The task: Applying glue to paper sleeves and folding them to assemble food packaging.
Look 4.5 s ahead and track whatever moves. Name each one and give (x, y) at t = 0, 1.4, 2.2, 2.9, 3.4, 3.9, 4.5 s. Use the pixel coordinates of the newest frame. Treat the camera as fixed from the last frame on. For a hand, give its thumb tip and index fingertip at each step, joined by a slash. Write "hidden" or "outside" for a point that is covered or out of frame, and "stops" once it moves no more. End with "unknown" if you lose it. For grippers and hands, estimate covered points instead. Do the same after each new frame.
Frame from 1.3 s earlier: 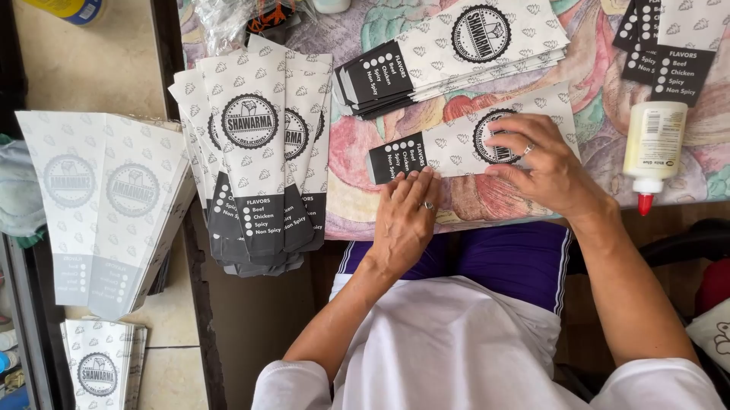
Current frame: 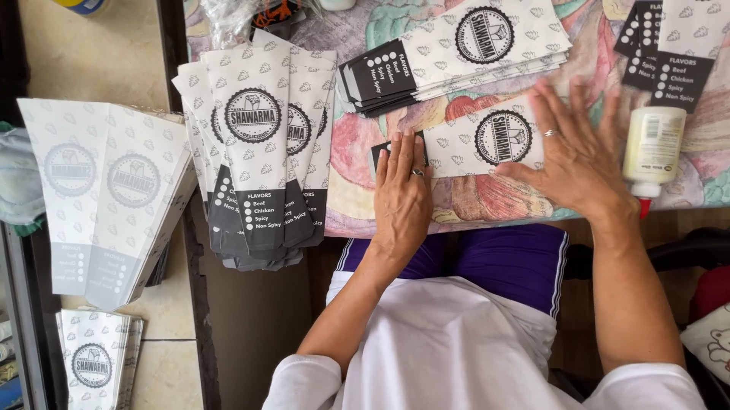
glue bottle with red nozzle: (654, 149) (654, 149) (654, 149) (657, 144) (721, 157) (726, 156) (656, 156)
white and black shawarma paper sleeve: (479, 141) (478, 141) (250, 141) stops
white and black shawarma paper sleeve: (460, 44) (460, 44) (470, 68) (488, 134) (489, 134) (493, 129) (494, 137)
left hand: (425, 168)/(419, 137) (431, 188)/(446, 146) (234, 163)/(192, 158) (423, 176)/(445, 155) (440, 164)/(442, 162) (438, 156)/(434, 159) (439, 146)/(425, 157)
right hand: (500, 170)/(533, 86) (529, 196)/(596, 146) (492, 72)/(481, 86) (641, 157)/(698, 126) (727, 159)/outside (726, 157)/outside (644, 161)/(697, 148)

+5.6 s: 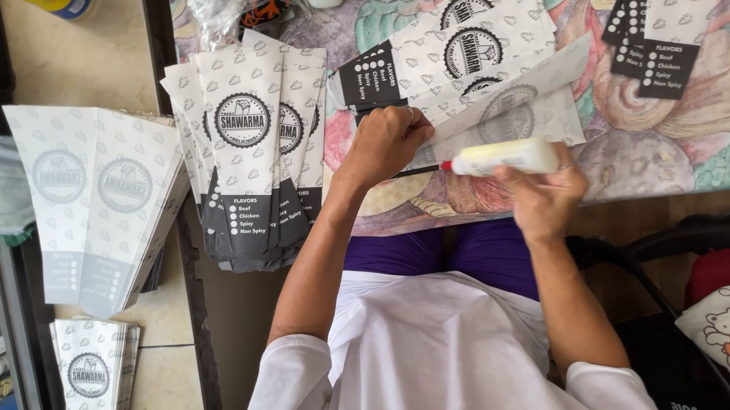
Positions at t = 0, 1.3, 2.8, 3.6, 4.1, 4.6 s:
glue bottle with red nozzle: (505, 158) (655, 141) (646, 140) (711, 134) (646, 130) (552, 146)
white and black shawarma paper sleeve: (485, 121) (487, 127) (226, 137) stops
white and black shawarma paper sleeve: hidden hidden (460, 142) (473, 129) (481, 129) (474, 123)
left hand: (426, 133)/(422, 137) (439, 186)/(448, 160) (416, 188)/(412, 164) (424, 176)/(427, 152) (411, 141)/(399, 148) (407, 132)/(401, 140)
right hand: (498, 168)/(525, 150) (466, 202)/(496, 136) (621, 153)/(684, 118) (708, 138)/outside (637, 133)/(672, 129) (549, 152)/(578, 133)

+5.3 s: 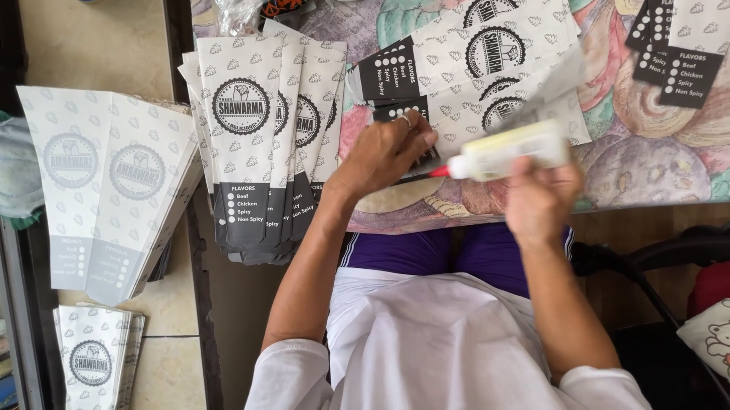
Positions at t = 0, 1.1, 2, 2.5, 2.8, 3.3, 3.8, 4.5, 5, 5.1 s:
glue bottle with red nozzle: (510, 153) (599, 175) (691, 159) (691, 159) (682, 144) outside (646, 176) (545, 177) (476, 174) (523, 172)
white and black shawarma paper sleeve: (485, 123) (485, 131) (324, 115) (266, 139) stops
white and black shawarma paper sleeve: (477, 96) (477, 96) (477, 96) (494, 152) (503, 155) (499, 152) (501, 150) (499, 145) (502, 140) (494, 148)
left hand: (432, 140)/(427, 140) (401, 203)/(359, 153) (285, 166)/(264, 141) (341, 156)/(345, 142) (453, 187)/(458, 162) (445, 183)/(447, 169) (438, 152)/(431, 151) (436, 145)/(426, 151) (438, 142)/(433, 146) (441, 159)/(441, 146)
right hand: (518, 157)/(534, 133) (629, 153)/(593, 136) (589, 97)/(606, 71) (523, 164)/(524, 130) (666, 160)/(717, 119) outside (633, 179)/(678, 171) (540, 180)/(573, 174) (480, 184)/(503, 161) (538, 180)/(555, 152)

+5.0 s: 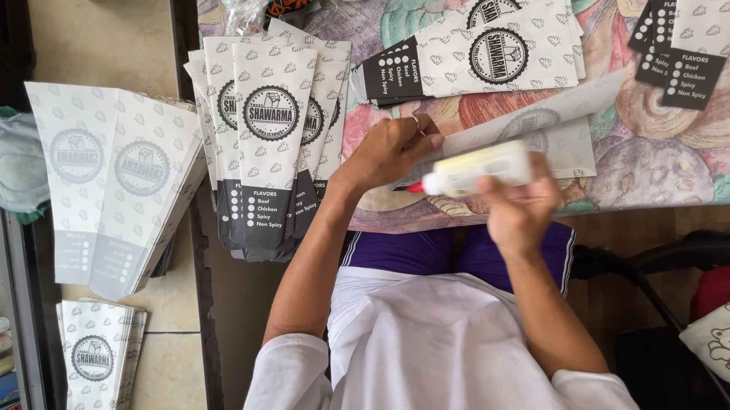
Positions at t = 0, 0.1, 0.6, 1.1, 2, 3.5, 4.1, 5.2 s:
glue bottle with red nozzle: (479, 170) (526, 168) (590, 205) (680, 167) (693, 160) (616, 162) (666, 160) (667, 155)
white and black shawarma paper sleeve: (505, 137) (497, 144) (499, 150) (487, 166) (281, 135) stops
white and black shawarma paper sleeve: (473, 60) (473, 60) (473, 60) (473, 60) (493, 136) stops
left hand: (441, 139)/(436, 143) (444, 155)/(444, 142) (450, 202)/(459, 174) (449, 211)/(453, 200) (401, 166)/(403, 146) (435, 142)/(420, 148) (435, 140)/(417, 148) (434, 177)/(435, 161)
right hand: (483, 180)/(506, 158) (541, 176)/(559, 149) (606, 204)/(600, 167) (660, 154)/(688, 143) (547, 161)/(538, 150) (609, 164)/(653, 156) (663, 156)/(707, 161) (672, 137)/(716, 127)

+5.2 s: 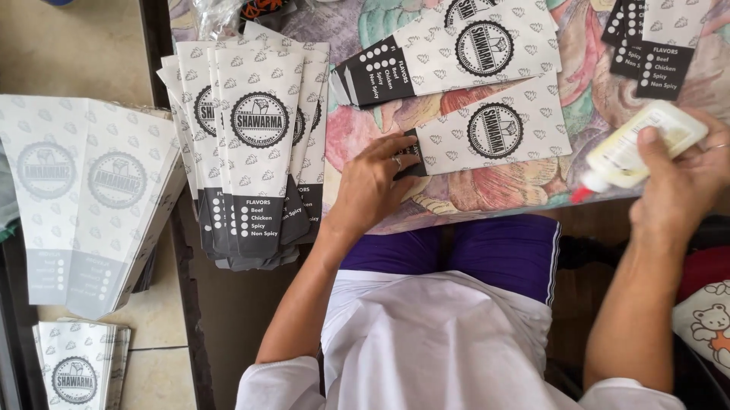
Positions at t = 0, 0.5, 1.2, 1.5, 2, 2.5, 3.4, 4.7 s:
left hand: (416, 177)/(417, 162) (413, 175)/(415, 168) (403, 178)/(416, 170) (404, 179)/(416, 170) (404, 178)/(415, 170) (423, 176)/(426, 167) (447, 190)/(447, 169) (452, 161)/(456, 150)
right hand: (645, 128)/(685, 117) (539, 155)/(530, 157) (543, 145)/(535, 151) (550, 143)/(536, 150) (545, 146)/(537, 151) (542, 146)/(534, 154) (538, 156)/(504, 160) (490, 164)/(528, 81)

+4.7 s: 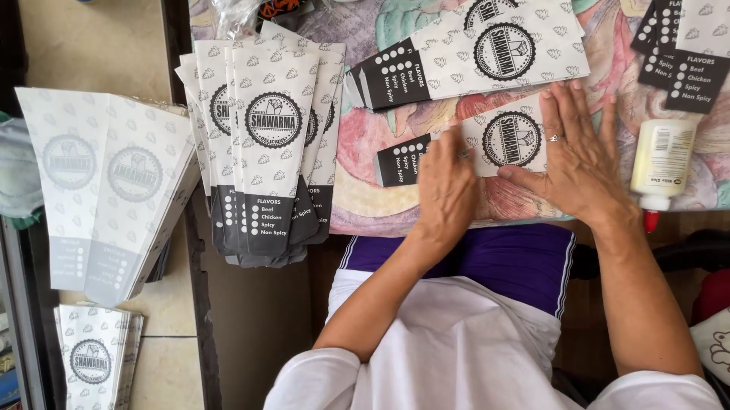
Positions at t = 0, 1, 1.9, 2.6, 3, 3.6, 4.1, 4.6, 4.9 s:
glue bottle with red nozzle: (662, 162) (662, 162) (662, 162) (662, 162) (663, 162) outside (660, 159) (673, 157) (584, 164)
white and black shawarma paper sleeve: (488, 145) (484, 155) (245, 130) stops
white and black shawarma paper sleeve: (479, 58) (479, 58) (479, 58) (496, 142) (495, 141) (499, 131) stops
left hand: (464, 166)/(468, 154) (463, 227)/(453, 157) (311, 147)/(299, 135) (439, 182)/(436, 160) (446, 183)/(444, 166) (446, 168)/(435, 164) (434, 154)/(430, 155) (433, 150)/(427, 155) (431, 147)/(425, 152)
right hand: (502, 171)/(547, 87) (541, 120)/(618, 72) (543, 100)/(531, 100) (530, 172)/(523, 162) (661, 169)/(722, 146) outside (645, 162)/(698, 153) (661, 158)/(711, 161) (573, 167)/(614, 158)

